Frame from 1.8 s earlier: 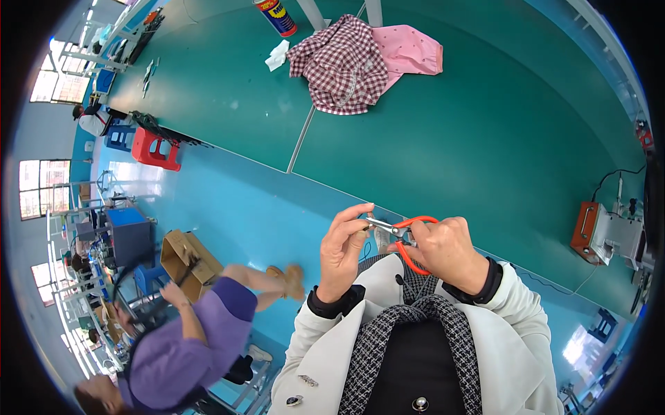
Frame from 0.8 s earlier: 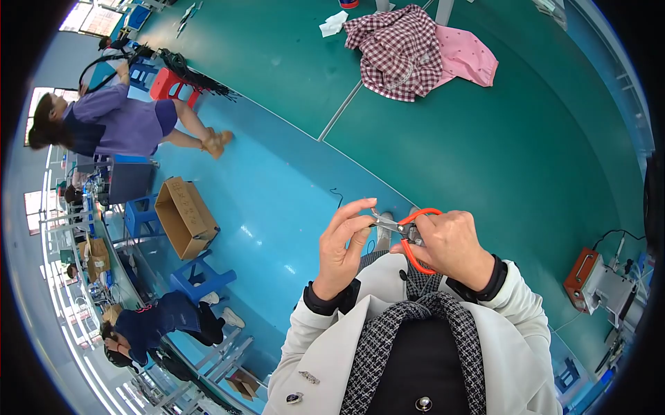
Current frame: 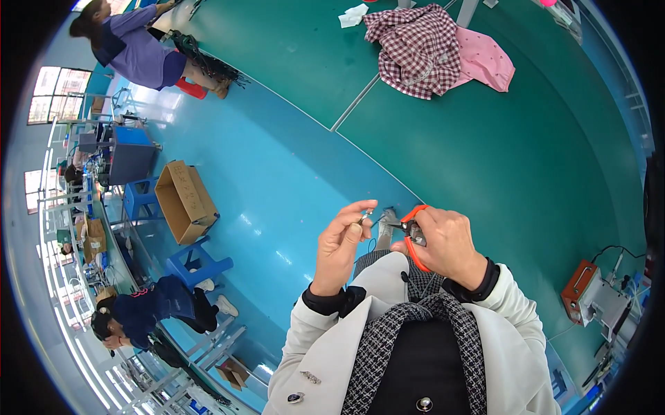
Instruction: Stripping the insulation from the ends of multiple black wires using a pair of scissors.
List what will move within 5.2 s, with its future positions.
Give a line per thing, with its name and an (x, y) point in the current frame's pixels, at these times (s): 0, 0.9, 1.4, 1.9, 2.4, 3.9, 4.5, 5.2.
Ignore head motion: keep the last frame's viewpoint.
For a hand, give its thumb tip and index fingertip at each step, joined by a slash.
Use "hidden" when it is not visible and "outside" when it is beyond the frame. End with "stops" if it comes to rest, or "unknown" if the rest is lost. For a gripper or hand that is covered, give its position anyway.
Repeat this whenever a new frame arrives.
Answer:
red-handled scissors: (410, 230) (392, 231) (400, 224) (400, 226) (414, 223) (466, 224) (465, 230) (466, 230)
black wire with white connector: (363, 219) (365, 225) (364, 220) (367, 227) (387, 224) (445, 223) (442, 231) (441, 234)
left hand: (359, 226)/(368, 219) (362, 230)/(372, 221) (362, 229)/(370, 218) (367, 232)/(377, 225) (383, 232)/(391, 227) (439, 228)/(446, 223) (437, 235)/(443, 232) (433, 238)/(440, 234)
right hand: (393, 249)/(418, 224) (383, 246)/(411, 233) (386, 238)/(416, 221) (396, 234)/(418, 224) (413, 225)/(433, 227) (454, 224)/(452, 221) (452, 230)/(449, 229) (452, 230)/(448, 231)

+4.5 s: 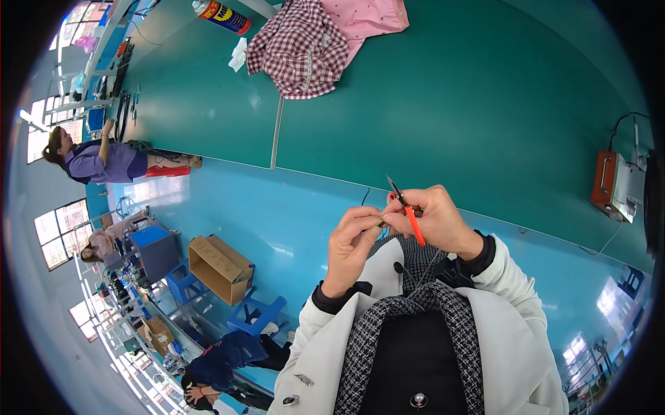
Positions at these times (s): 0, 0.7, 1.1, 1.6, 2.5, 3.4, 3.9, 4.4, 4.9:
red-handled scissors: (407, 210) (406, 211) (404, 206) (408, 192) (412, 194) (390, 229) (406, 214) (384, 203) (386, 215)
black wire with white connector: (381, 223) (381, 227) (380, 225) (378, 227) (375, 229) (359, 231) (355, 228) (364, 233) (365, 241)
left hand: (378, 228)/(384, 223) (376, 232)/(383, 225) (376, 232)/(383, 225) (376, 233)/(384, 228) (371, 236)/(373, 233) (357, 241)/(354, 236) (348, 239)/(358, 237) (356, 239)/(371, 246) (361, 243)/(377, 251)
right hand: (390, 218)/(389, 217) (387, 220)/(386, 221) (389, 213)/(383, 215) (392, 211)/(388, 211) (394, 208)/(390, 205) (388, 234)/(408, 226) (387, 227)/(399, 228) (372, 217)/(368, 219) (374, 231)/(372, 239)

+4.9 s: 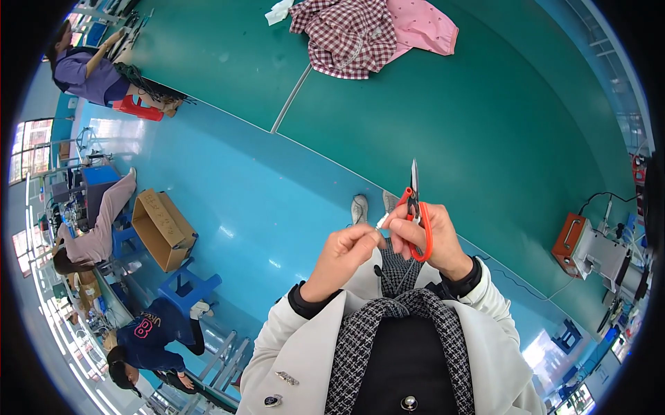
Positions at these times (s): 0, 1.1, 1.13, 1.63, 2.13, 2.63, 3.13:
red-handled scissors: (415, 207) (478, 141) stops
black wire with white connector: (377, 229) (386, 213) (381, 212) (337, 255) (321, 284) (316, 291) (311, 286)
left hand: (371, 231)/(382, 243) (389, 224)/(396, 221) (382, 221)/(389, 218) (333, 260)/(338, 239) (303, 286)/(308, 268) (295, 291)/(300, 276) (287, 289)/(297, 275)
right hand: (394, 221)/(388, 228) (457, 165)/(458, 154) (446, 176)/(443, 162) (361, 264)/(359, 265) (342, 287)/(346, 295) (335, 290)/(343, 307) (333, 287)/(342, 304)

